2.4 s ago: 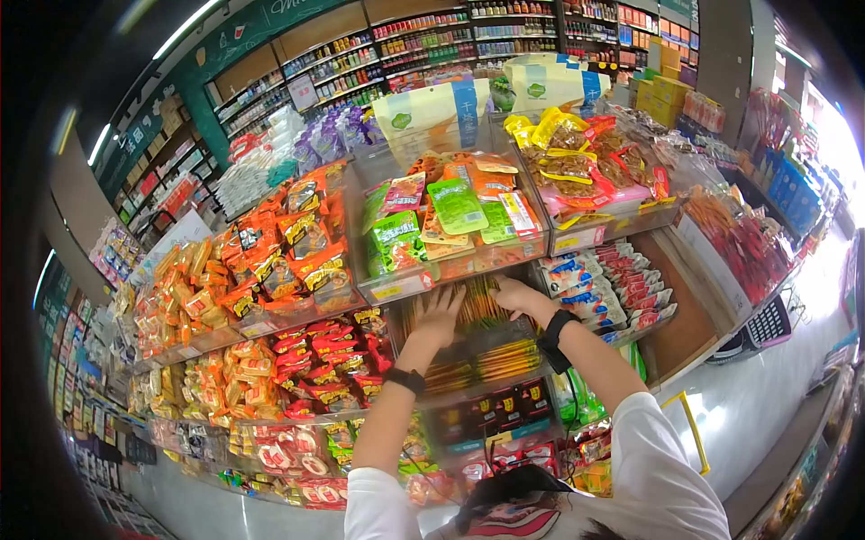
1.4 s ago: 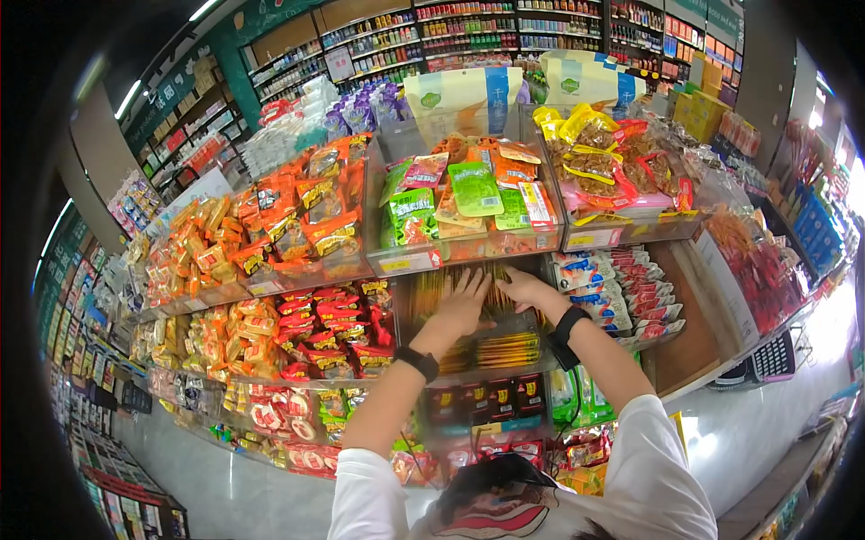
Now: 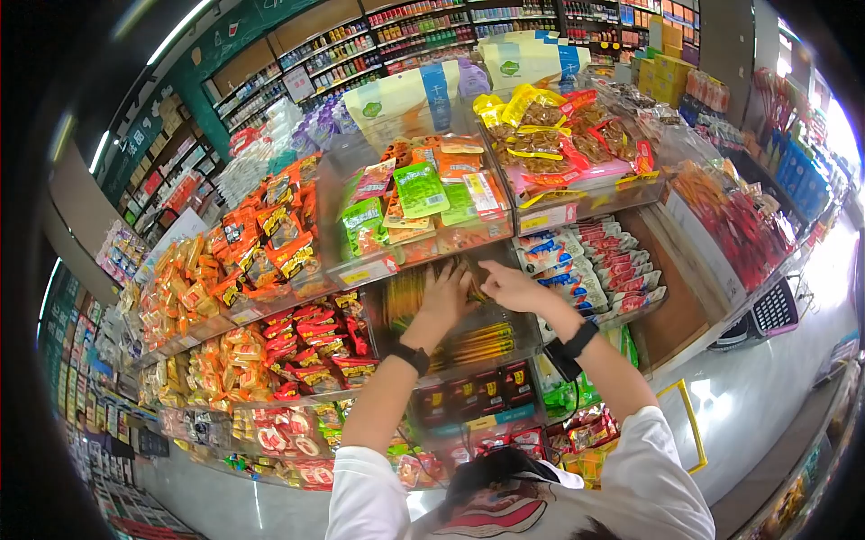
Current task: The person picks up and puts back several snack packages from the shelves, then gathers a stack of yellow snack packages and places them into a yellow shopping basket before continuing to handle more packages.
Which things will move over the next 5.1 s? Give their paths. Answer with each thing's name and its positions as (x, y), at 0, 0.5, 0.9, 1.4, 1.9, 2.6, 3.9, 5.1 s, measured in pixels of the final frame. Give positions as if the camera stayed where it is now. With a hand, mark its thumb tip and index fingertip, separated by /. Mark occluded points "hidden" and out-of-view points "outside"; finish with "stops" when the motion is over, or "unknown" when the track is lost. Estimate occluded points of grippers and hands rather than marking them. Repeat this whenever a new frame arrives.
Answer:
left hand: (473, 305)/(466, 274) (489, 299)/(470, 268) (482, 294)/(467, 271) (491, 298)/(484, 273) (462, 361)/(455, 326) (454, 524)/(458, 506) (596, 460)/(590, 462) (590, 466)/(590, 454)
right hand: (484, 288)/(482, 274) (588, 314)/(581, 295) (614, 326)/(607, 307) (625, 339)/(617, 326) (687, 404)/(684, 396) outside (624, 472)/(619, 473) (605, 472)/(607, 473)

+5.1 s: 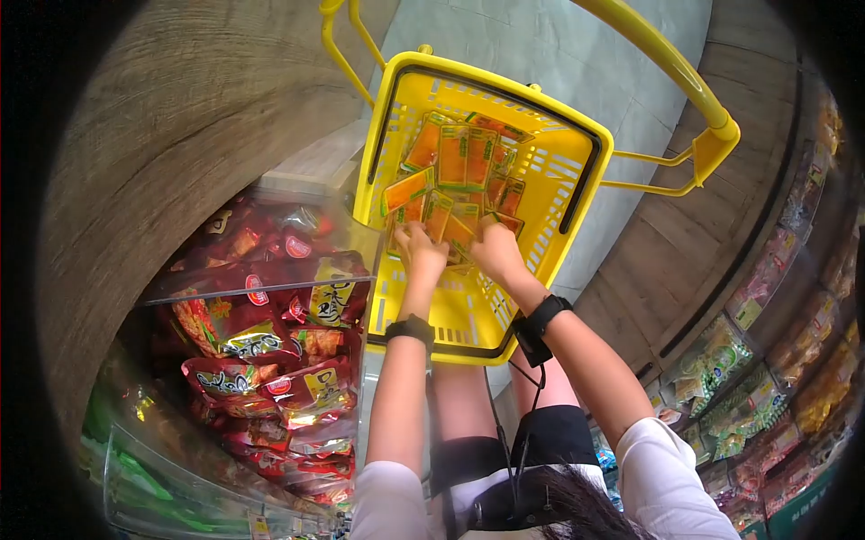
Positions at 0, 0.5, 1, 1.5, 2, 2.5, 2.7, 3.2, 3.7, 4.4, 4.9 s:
bunch of yellow-orange snack packets: (453, 227) (453, 238) (435, 230) (440, 231) (441, 229) (555, 366) (527, 498) outside outside (246, 534) (226, 496)
left hand: (442, 241)/(418, 220) (422, 244)/(417, 242) (415, 226)/(394, 239) (415, 215)/(424, 229) (427, 227)/(430, 232) (531, 442)/(470, 383) outside/(440, 516) outside outside outside/(237, 535) outside/(236, 531)
right hand: (475, 237)/(481, 228) (498, 238)/(491, 223) (459, 230)/(495, 198) (423, 241)/(449, 206) (450, 254)/(448, 208) (605, 466)/(605, 384) outside outside outside outside (204, 532)/(193, 521)

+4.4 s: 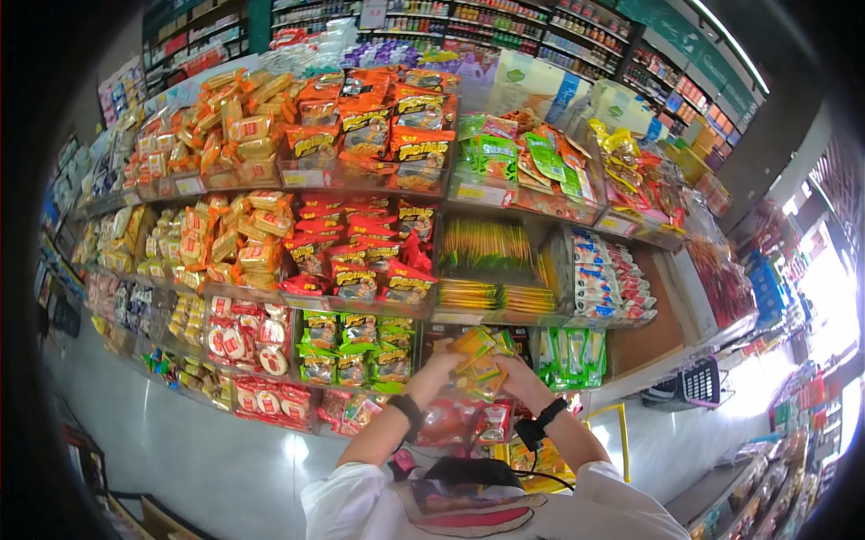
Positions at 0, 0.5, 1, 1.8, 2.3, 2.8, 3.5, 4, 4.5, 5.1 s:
bunch of yellow-orange snack packets: (478, 360) (475, 350) (471, 338) stops
small stack of yellow-orange snack packets: hidden hidden (454, 362) (391, 414) (355, 425) (400, 394) (344, 417) (367, 415) (394, 417) (371, 432)
yellow-orange snack packet: hidden hidden hidden (452, 345) (448, 340) (398, 384) hidden hidden hidden hidden
yellow-orange snack packet: hidden hidden hidden hidden hidden hidden (462, 341) (439, 371) (394, 409) hidden
left hand: (466, 355)/(453, 338) (465, 348)/(444, 335) (451, 372)/(446, 369) (396, 425)/(387, 401) (359, 431)/(367, 421) (402, 395)/(406, 387) (350, 418)/(355, 414) (359, 398)/(382, 407) (396, 414)/(407, 410) (383, 443)/(384, 434)
right hand: (492, 360)/(484, 351) (501, 333)/(499, 326) (510, 348)/(509, 341) (458, 343)/(461, 323) (462, 348)/(460, 338) (417, 399)/(418, 396) (462, 363)/(465, 345) (453, 382)/(441, 369) (426, 438)/(413, 423) (475, 354)/(482, 340)

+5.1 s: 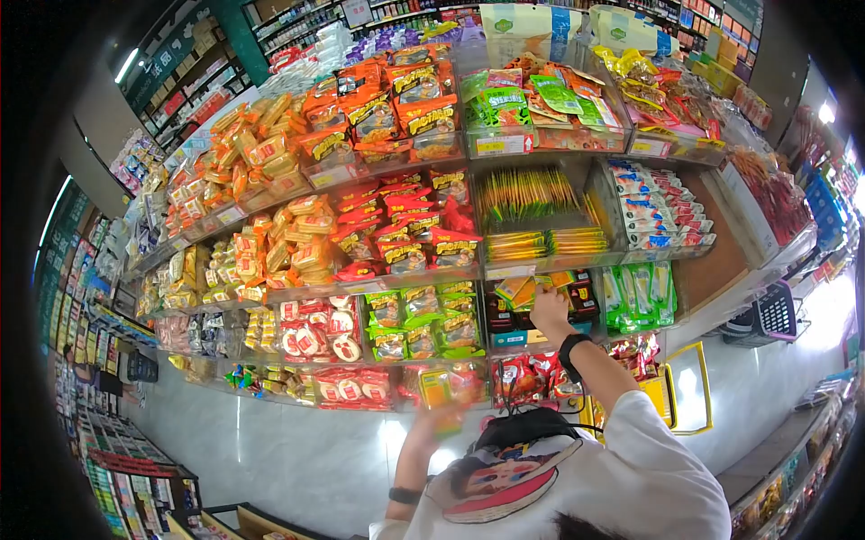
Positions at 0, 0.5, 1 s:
small stack of yellow-orange snack packets: (439, 398) (460, 376) (491, 375)
yellow-orange snack packet: (545, 288) (522, 334) (489, 368)
left hand: (451, 407)/(453, 398) (462, 382)/(470, 374) (495, 375)/(499, 364)
right hand: (538, 307)/(543, 291) (536, 338)/(529, 319) (505, 385)/(517, 344)

